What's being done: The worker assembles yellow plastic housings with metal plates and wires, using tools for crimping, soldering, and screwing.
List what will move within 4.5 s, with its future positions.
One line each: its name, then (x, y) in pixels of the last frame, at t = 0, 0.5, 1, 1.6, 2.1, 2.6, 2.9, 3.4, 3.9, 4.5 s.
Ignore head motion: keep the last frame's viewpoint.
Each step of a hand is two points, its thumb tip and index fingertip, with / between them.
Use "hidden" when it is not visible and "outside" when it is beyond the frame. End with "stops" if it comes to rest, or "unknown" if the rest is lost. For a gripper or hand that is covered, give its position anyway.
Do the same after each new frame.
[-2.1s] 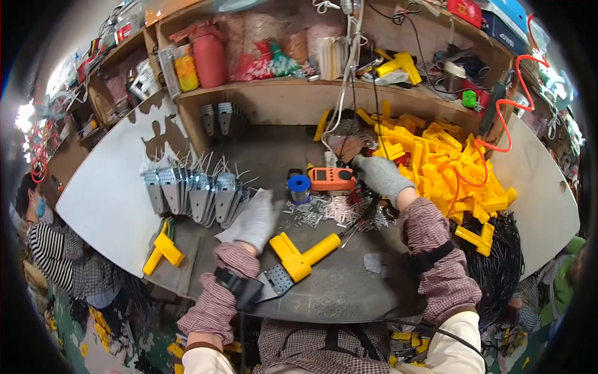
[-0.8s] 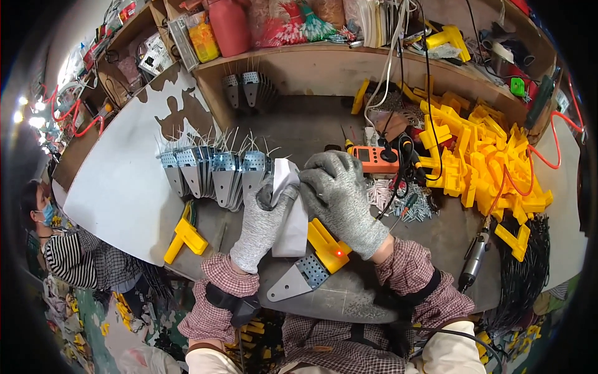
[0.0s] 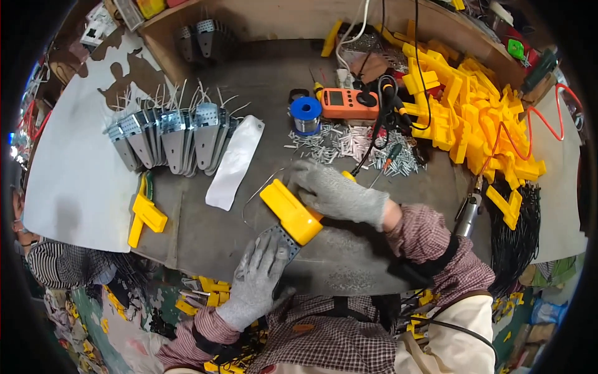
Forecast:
assembled yellow heating tool with cord: (299, 223) (301, 222) (220, 302) hidden hidden hidden hidden hidden hidden hidden
perforated metal heating plate: hidden hidden hidden hidden hidden (351, 244) (370, 227) (385, 221) (376, 233) (393, 221)
left hand: (290, 290)/(284, 247) (299, 290)/(285, 240) (250, 313)/(245, 286) (247, 318)/(245, 313) (184, 151)/(196, 124) (333, 263)/(336, 222) (351, 262)/(345, 208) (320, 259)/(311, 207) (351, 262)/(365, 215) (364, 263)/(379, 210)
right hand: (301, 198)/(291, 190) (371, 112)/(356, 94) (355, 233)/(356, 186) (363, 300)/(356, 269) (390, 300)/(379, 284) (420, 158)/(420, 153) (396, 210)/(395, 199) (337, 235)/(333, 221) (390, 233)/(386, 202) (480, 81)/(488, 70)

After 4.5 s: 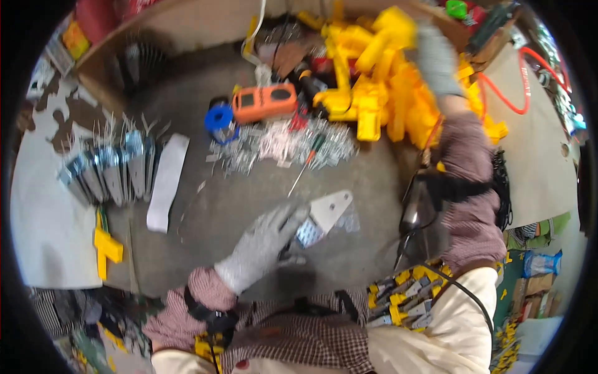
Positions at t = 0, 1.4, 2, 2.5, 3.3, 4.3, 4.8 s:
perforated metal heating plate: (322, 215) (311, 236) (301, 235) (291, 243) (316, 237) (307, 233) (308, 232)
yellow T-shaped housing half: (388, 37) (252, 251) (251, 255) (260, 265) (267, 261) stops
silver pneumatic screwdriver: (414, 208) (414, 208) (414, 208) (414, 208) (414, 208) (411, 197) (366, 200)
left hand: (302, 262)/(303, 207) (266, 289)/(275, 231) (264, 292)/(282, 238) (272, 299)/(287, 246) (278, 295)/(292, 246) (279, 300)/(288, 251) (284, 297)/(294, 247)
right hand: (407, 47)/(414, 34) (350, 145)/(356, 138) (322, 196)/(320, 190) (289, 242)/(286, 231) (350, 151)/(353, 143) (398, 207)/(421, 182) (386, 182)/(380, 170)

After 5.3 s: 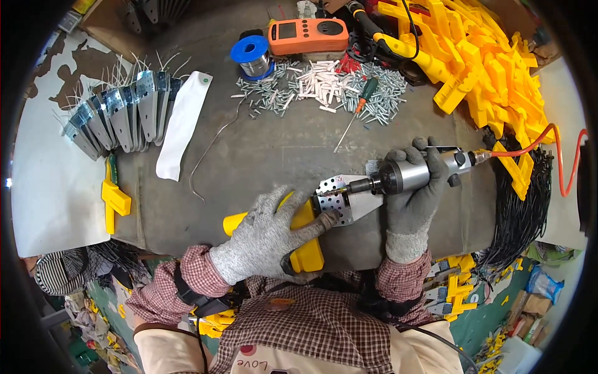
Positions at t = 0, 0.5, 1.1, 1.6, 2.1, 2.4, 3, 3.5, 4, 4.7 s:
perforated metal heating plate: (348, 199) (343, 196) (348, 194) (350, 189) (316, 192) (266, 225) stops
yellow T-shaped housing half: (294, 230) (298, 234) (297, 234) (300, 230) (354, 244) (319, 228) stops
silver pneumatic screwdriver: (413, 174) (411, 171) (418, 192) (420, 189) (485, 153) (482, 174) stops
black power cord with plug: hidden hidden hidden hidden hidden hidden hidden hidden (431, 170) (448, 163)
left hand: (309, 269)/(331, 217) (308, 270)/(328, 217) (302, 268)/(320, 202) (310, 268)/(321, 201) (320, 193)/(298, 211) (320, 112)/(319, 105) (287, 141)/(293, 136) (288, 176)/(296, 172) (272, 196)/(278, 192) (287, 137)/(292, 130)
right hand: (432, 153)/(431, 138) (428, 154)/(423, 138) (438, 174)/(436, 154) (438, 172)/(435, 150) (485, 151)/(488, 143) (387, 237)/(385, 204) (547, 200)/(553, 201) (522, 173)/(508, 174) (393, 266)/(376, 256) (342, 155)/(343, 144)

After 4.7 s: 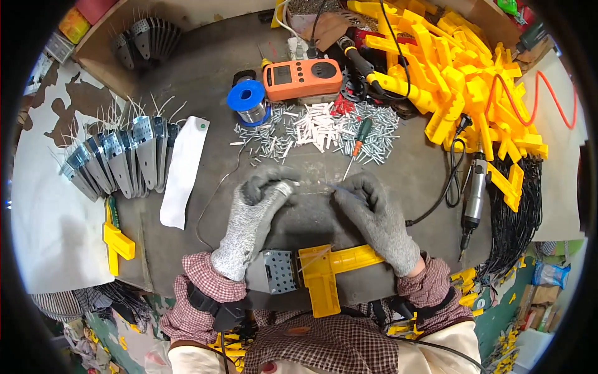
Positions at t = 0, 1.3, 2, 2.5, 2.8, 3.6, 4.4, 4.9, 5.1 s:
black power cord with plug: (441, 194) (432, 193) (438, 198) (437, 200) (438, 201) (438, 199) (439, 204) (442, 208) (454, 207)
left hand: (288, 184)/(291, 177) (316, 212)/(322, 199) (306, 203)/(307, 188) (295, 195)/(306, 184) (302, 202)/(303, 186) (315, 213)/(322, 199) (313, 204)/(309, 214) (267, 188)/(261, 187) (214, 253)/(206, 249)
right hand: (341, 198)/(340, 187) (332, 206)/(324, 185) (332, 206)/(333, 200) (336, 212)/(333, 202) (335, 215)/(335, 209) (340, 217)/(330, 199) (331, 224)/(325, 204) (349, 212)/(343, 200) (379, 176)/(372, 167)

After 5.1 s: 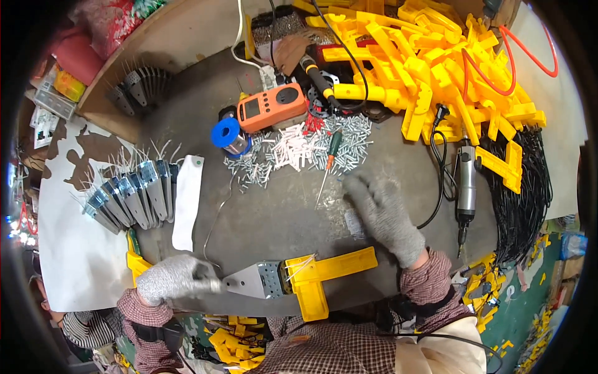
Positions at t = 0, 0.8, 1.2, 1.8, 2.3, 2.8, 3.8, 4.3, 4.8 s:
black power cord with plug: (437, 206) (436, 204) (432, 209) (434, 210) (430, 203) (431, 208) (417, 211) (404, 219) (404, 220)
small red indicator wire: hidden hidden hidden hidden hidden (325, 216) (320, 223) (310, 243) (308, 251)
left hand: (215, 271)/(210, 268) (320, 114)/(333, 102) (322, 114)/(349, 103) (320, 124)/(350, 111) (317, 132)/(337, 123) (300, 255)/(326, 244) (316, 232)/(319, 225) (302, 255)/(301, 242) (289, 248)/(287, 242)
right hand: (352, 187)/(347, 179) (326, 222)/(329, 214) (321, 229)/(325, 218) (322, 231)/(330, 222) (337, 191)/(322, 189) (344, 197)/(333, 199) (329, 221)/(327, 211) (320, 244)/(317, 232) (321, 257)/(314, 239)

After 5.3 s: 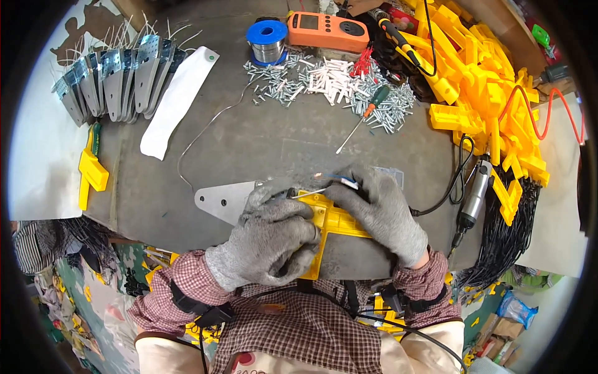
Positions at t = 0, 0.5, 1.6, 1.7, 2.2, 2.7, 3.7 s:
black power cord with plug: (444, 196) (439, 194) (438, 194) (438, 194) (432, 193) (437, 200) (448, 204)
left hand: (305, 249)/(309, 232) (321, 201)/(321, 178) (314, 199)/(320, 182) (315, 199)/(320, 184) (323, 207)/(324, 176) (330, 210)/(344, 187) (316, 200)/(337, 186)
right hand: (333, 195)/(332, 182) (338, 185)/(335, 184) (332, 192)/(330, 180) (333, 193)/(333, 179) (334, 199)/(333, 190) (345, 197)/(349, 190) (348, 214)/(344, 193)

